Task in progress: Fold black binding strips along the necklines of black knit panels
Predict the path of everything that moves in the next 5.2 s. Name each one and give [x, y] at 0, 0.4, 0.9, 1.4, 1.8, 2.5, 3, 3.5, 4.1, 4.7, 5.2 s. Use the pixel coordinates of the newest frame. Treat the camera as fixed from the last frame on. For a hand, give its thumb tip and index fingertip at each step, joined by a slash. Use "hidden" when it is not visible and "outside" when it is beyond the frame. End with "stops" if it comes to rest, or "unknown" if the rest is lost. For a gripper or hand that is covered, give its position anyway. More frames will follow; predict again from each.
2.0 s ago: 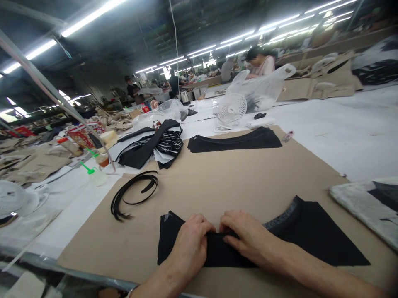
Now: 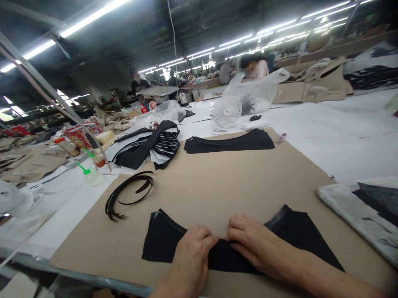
black knit panel with neckline binding: [231, 257] [235, 259] [220, 269] [231, 270] [232, 268] [240, 271] [236, 269] [219, 263] stops
left hand: [204, 247]/[222, 245] [198, 263]/[217, 245] [206, 256]/[217, 245] [211, 253]/[224, 253] [216, 269]/[228, 252] [228, 254]/[249, 253] [234, 268]/[247, 249] [242, 261]/[253, 249] [253, 264]/[263, 246] [250, 261]/[258, 249] [257, 254]/[270, 240]
right hand: [234, 243]/[231, 251] [236, 248]/[230, 254] [227, 255]/[222, 251] [239, 252]/[235, 254] [244, 254]/[242, 262] [258, 253]/[253, 253] [265, 250]/[265, 259] [273, 252]/[274, 253] [279, 252]/[276, 248] [281, 250]/[283, 249] [284, 255]/[274, 240]

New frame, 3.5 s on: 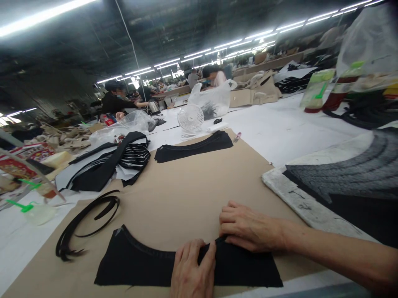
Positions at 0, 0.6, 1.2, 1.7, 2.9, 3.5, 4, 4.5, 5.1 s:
black knit panel with neckline binding: [183, 267] [182, 270] [182, 269] [184, 269] [193, 263] stops
left hand: [206, 257]/[215, 243] [215, 257]/[222, 237] [213, 254]/[219, 241] [218, 245]/[227, 229] [225, 250]/[236, 226] [227, 244]/[239, 226] [230, 244]/[241, 224] [231, 244]/[242, 224] [232, 250]/[238, 229]
right hand: [229, 240]/[229, 240] [233, 237]/[231, 235] [234, 236]/[236, 234] [238, 239]/[230, 228] [248, 227]/[242, 229] [254, 224]/[250, 228] [257, 219]/[244, 220] [260, 222]/[250, 221] [258, 229]/[240, 229]

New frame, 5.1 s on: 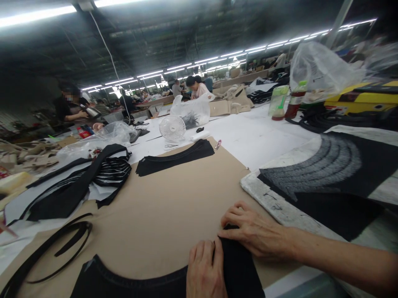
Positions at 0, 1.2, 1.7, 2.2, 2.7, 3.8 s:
black knit panel with neckline binding: [175, 286] [166, 295] [162, 294] [170, 297] [169, 296] [169, 292]
left hand: [215, 264]/[219, 239] [228, 248]/[235, 253] [219, 232]/[226, 237] [218, 275]/[228, 261] [215, 276]/[219, 256] [211, 271]/[222, 246]
right hand: [236, 236]/[221, 239] [253, 271]/[243, 273] [255, 273]/[238, 270] [246, 256]/[237, 254] [232, 244]/[227, 248] [236, 242]/[233, 245]

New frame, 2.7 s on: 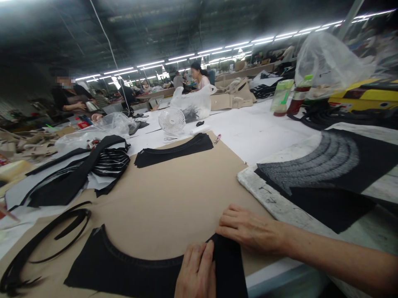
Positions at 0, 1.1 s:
left hand: [207, 261]/[212, 244] [204, 257]/[215, 235]

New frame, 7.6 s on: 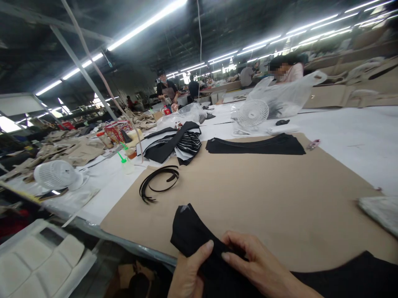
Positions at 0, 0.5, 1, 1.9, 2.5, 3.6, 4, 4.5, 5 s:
black knit panel with neckline binding: [239, 281] [236, 282] [235, 283] [234, 286] [237, 286] [240, 286] [251, 282] [243, 276] [235, 267]
left hand: [212, 240]/[210, 234] [211, 242]/[207, 234] [211, 244]/[201, 235] [211, 245]/[204, 248] [214, 243]/[208, 246] [218, 244]/[211, 245] [217, 241]/[210, 243] [211, 232]/[202, 228] [201, 229]/[212, 221]
right hand: [222, 256]/[221, 261] [226, 253]/[220, 251] [229, 243]/[224, 250] [230, 245]/[226, 259] [229, 243]/[226, 256] [236, 243]/[231, 253] [231, 242]/[233, 249] [232, 245]/[219, 226] [228, 242]/[217, 231]

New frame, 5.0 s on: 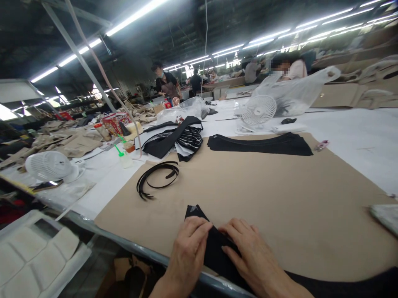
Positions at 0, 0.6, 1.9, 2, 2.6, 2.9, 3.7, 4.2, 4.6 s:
black knit panel with neckline binding: [236, 274] [232, 267] [235, 267] [234, 267] [221, 262] [216, 254] [207, 252] [181, 224] [187, 253]
left hand: [201, 232]/[213, 223] [205, 238]/[217, 230] [206, 240]/[217, 230] [205, 239]/[218, 230] [205, 245]/[215, 233] [197, 234]/[207, 231] [190, 217]/[192, 204] [187, 237]/[194, 222] [190, 244]/[193, 237]
right hand: [228, 245]/[218, 234] [230, 245]/[219, 229] [245, 250]/[223, 228] [245, 251]/[223, 228] [234, 251]/[219, 237] [227, 237]/[215, 226] [211, 224]/[207, 226] unknown

